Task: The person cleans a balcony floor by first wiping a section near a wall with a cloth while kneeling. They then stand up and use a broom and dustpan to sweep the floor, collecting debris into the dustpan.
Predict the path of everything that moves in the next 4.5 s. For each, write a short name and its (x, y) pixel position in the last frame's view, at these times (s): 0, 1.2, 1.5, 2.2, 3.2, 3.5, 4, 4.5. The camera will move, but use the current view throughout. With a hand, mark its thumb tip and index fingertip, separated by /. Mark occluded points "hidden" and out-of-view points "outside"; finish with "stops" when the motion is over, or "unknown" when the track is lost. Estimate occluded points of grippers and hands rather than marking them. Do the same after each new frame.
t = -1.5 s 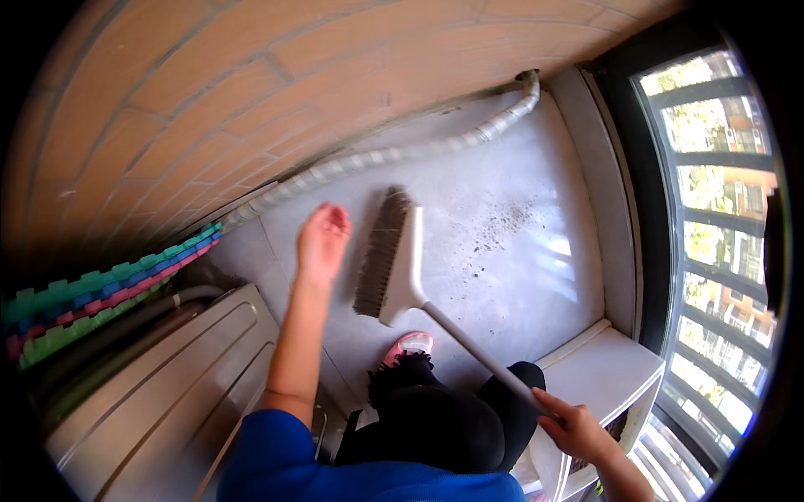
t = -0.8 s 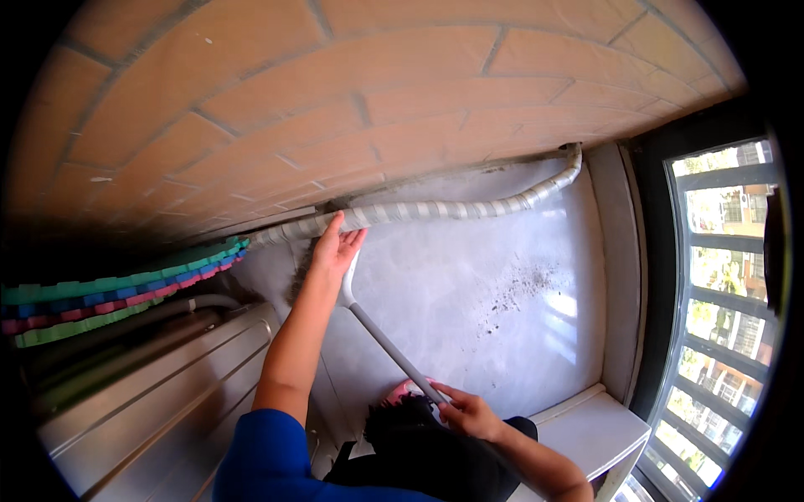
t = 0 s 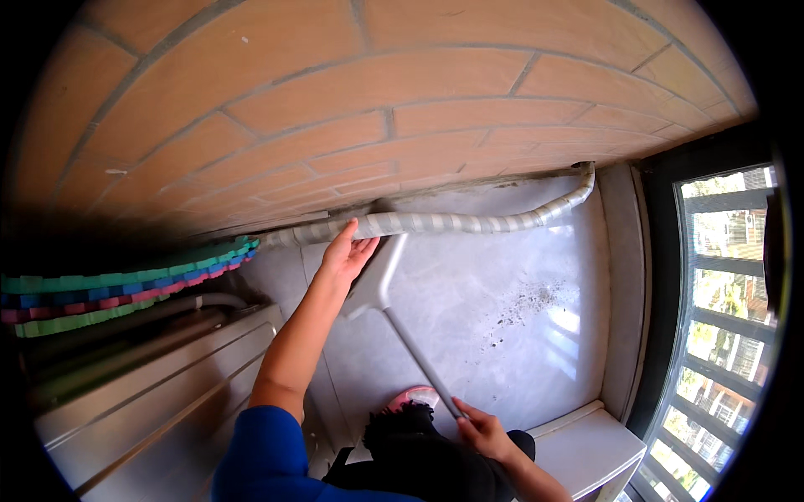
gray and white broom: (393, 321) (414, 320) (411, 315) (446, 304) (486, 351) (435, 357) (466, 302) (540, 362)
right hand: (458, 423)/(452, 405) (476, 424)/(470, 405) (469, 409)/(462, 392) (485, 406)/(483, 387) (529, 451)/(525, 433) (498, 456)/(494, 435) (510, 398)/(503, 381) (549, 469)/(550, 449)

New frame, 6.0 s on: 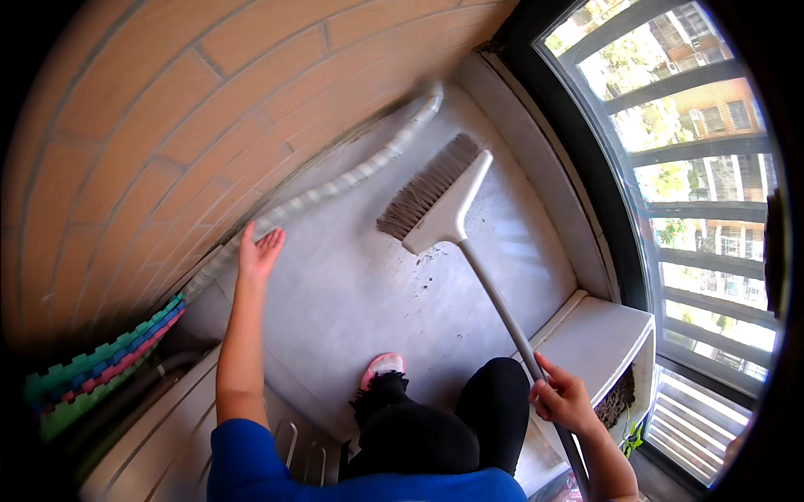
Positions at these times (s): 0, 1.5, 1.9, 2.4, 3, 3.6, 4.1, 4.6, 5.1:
gray and white broom: (477, 269) (467, 203) (451, 201) (470, 204) (466, 195) (526, 294) (587, 219) (525, 302) (560, 318)
white tape-wrapped hose: (327, 191) (327, 190) (326, 189) (325, 191) (301, 191) stops
left hand: (250, 220)/(270, 227) (260, 210)/(277, 220) (259, 210)/(277, 221) (256, 213)/(273, 224) (313, 257)/(319, 256) (392, 344)/(392, 340) (428, 372)/(426, 368) (434, 402)/(427, 396) outside/(457, 498)
right hand: (536, 386)/(533, 359) (516, 290)/(513, 270) (490, 278)/(488, 258) (517, 284)/(513, 264) (513, 275)/(508, 254) (583, 394)/(579, 368) (637, 280)/(631, 251) (567, 351)/(554, 319) (602, 370)/(600, 341)

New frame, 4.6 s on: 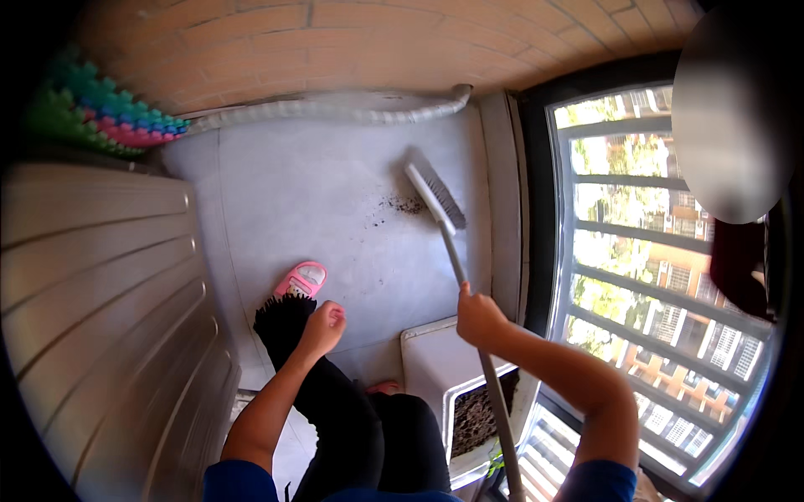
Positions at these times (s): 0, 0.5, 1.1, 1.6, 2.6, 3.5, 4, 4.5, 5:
gray and white broom: (454, 255) (478, 267) (409, 304) (393, 273) (399, 387) (434, 360) (401, 365) (373, 421) (350, 436)
white long-handled dustpan: hidden (252, 423) (252, 423) (252, 423) (258, 447) (281, 387) (277, 348) (274, 358) (259, 370)
left hand: (343, 315)/(339, 308) (338, 416)/(334, 410) (310, 483)/(306, 477) outside outside outside (246, 469)/(244, 471) (252, 490)/(248, 495) (246, 485)/(250, 497)
right hand: (473, 310)/(470, 280) (500, 328)/(503, 307) (441, 366)/(444, 345) (434, 335)/(432, 314) (417, 431)/(422, 406) (487, 412)/(481, 393) (411, 411)/(413, 382) (436, 489)/(435, 459) (399, 479)/(392, 453)

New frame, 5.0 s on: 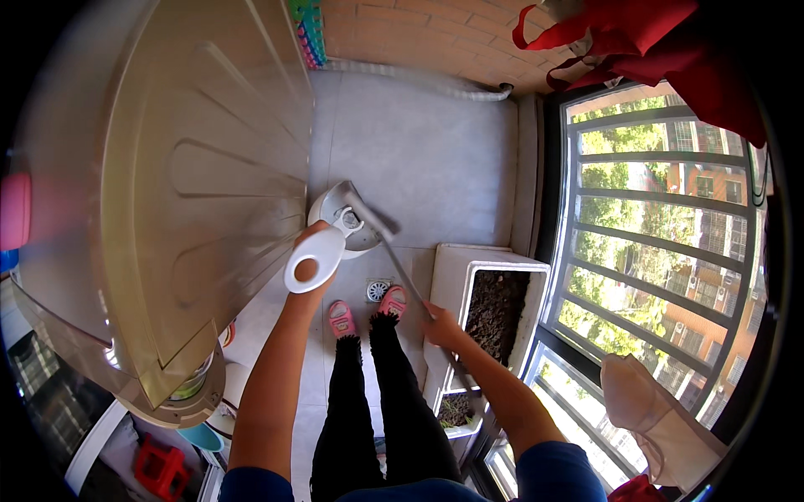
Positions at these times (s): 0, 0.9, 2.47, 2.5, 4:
gray and white broom: (400, 270) (419, 291) (343, 392) (350, 403) (310, 477)
white long-handled dustpan: (339, 220) (352, 251) (253, 376) (253, 376) (281, 402)
left hand: (333, 236)/(333, 244) (332, 336)/(328, 342) (228, 459)/(227, 458) (229, 459)/(228, 458) (253, 465)/(247, 464)
right hand: (427, 322)/(426, 298) (455, 382)/(460, 359) (370, 434)/(367, 421) (374, 439)/(371, 426) outside

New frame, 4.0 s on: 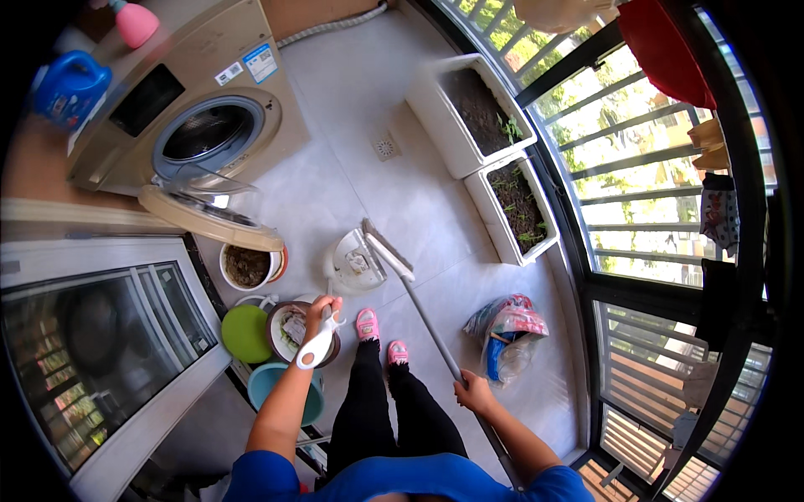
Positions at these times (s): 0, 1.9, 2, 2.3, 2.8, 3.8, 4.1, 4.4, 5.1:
gray and white broom: (422, 314) (356, 407) (359, 408) (365, 404) (365, 400) (374, 399) (387, 394) (374, 395) (378, 395)
white long-handled dustpan: (353, 265) (291, 468) (295, 469) (295, 466) (295, 450) (284, 445) (285, 450) (300, 463) (297, 470)
left hand: (341, 300)/(334, 308) outside outside outside outside (329, 492)/outside (330, 494)/outside (338, 501)/outside (345, 495)/outside
right hand: (455, 385)/(458, 372) (424, 443)/(414, 421) (419, 441)/(409, 419) (432, 437)/(419, 418) (425, 428)/(415, 411) (432, 428)/(419, 413) (440, 422)/(428, 406) (432, 420)/(416, 405) (432, 423)/(418, 406)

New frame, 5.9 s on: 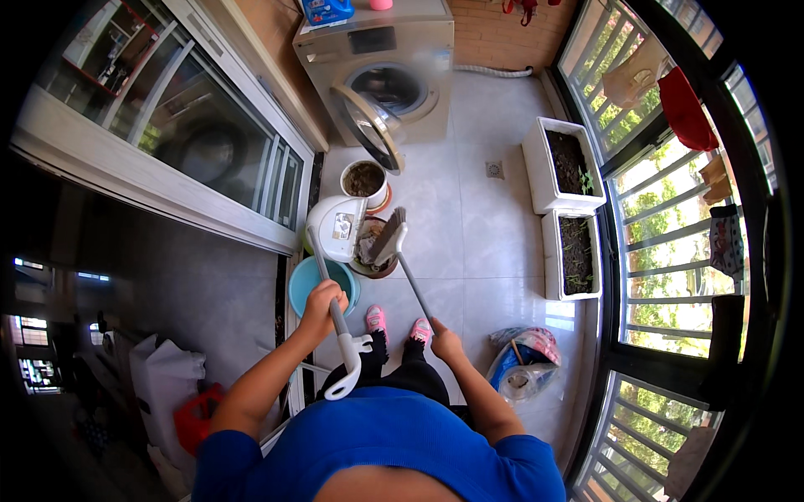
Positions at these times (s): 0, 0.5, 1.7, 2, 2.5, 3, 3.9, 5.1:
gray and white broom: (413, 284) (398, 276) (471, 259) (435, 211) (448, 238) (432, 239) (500, 300) (488, 321)
white long-handled dustpan: (333, 230) (343, 230) (325, 238) (332, 249) (340, 259) (357, 257) (433, 277) (448, 265)
left hand: (341, 301)/(334, 303) (343, 300)/(333, 300) (228, 310)/(228, 313) (226, 330)/(225, 332) (231, 341)/(231, 338) (232, 327)/(231, 325) (402, 309)/(397, 312) (407, 300)/(401, 303)
right hand: (433, 334)/(433, 319) (428, 329)/(425, 309) (477, 284)/(478, 277) (440, 234)/(444, 230) (479, 275)/(477, 267) (461, 268)/(458, 261) (512, 348)/(513, 345) (482, 414)/(484, 410)

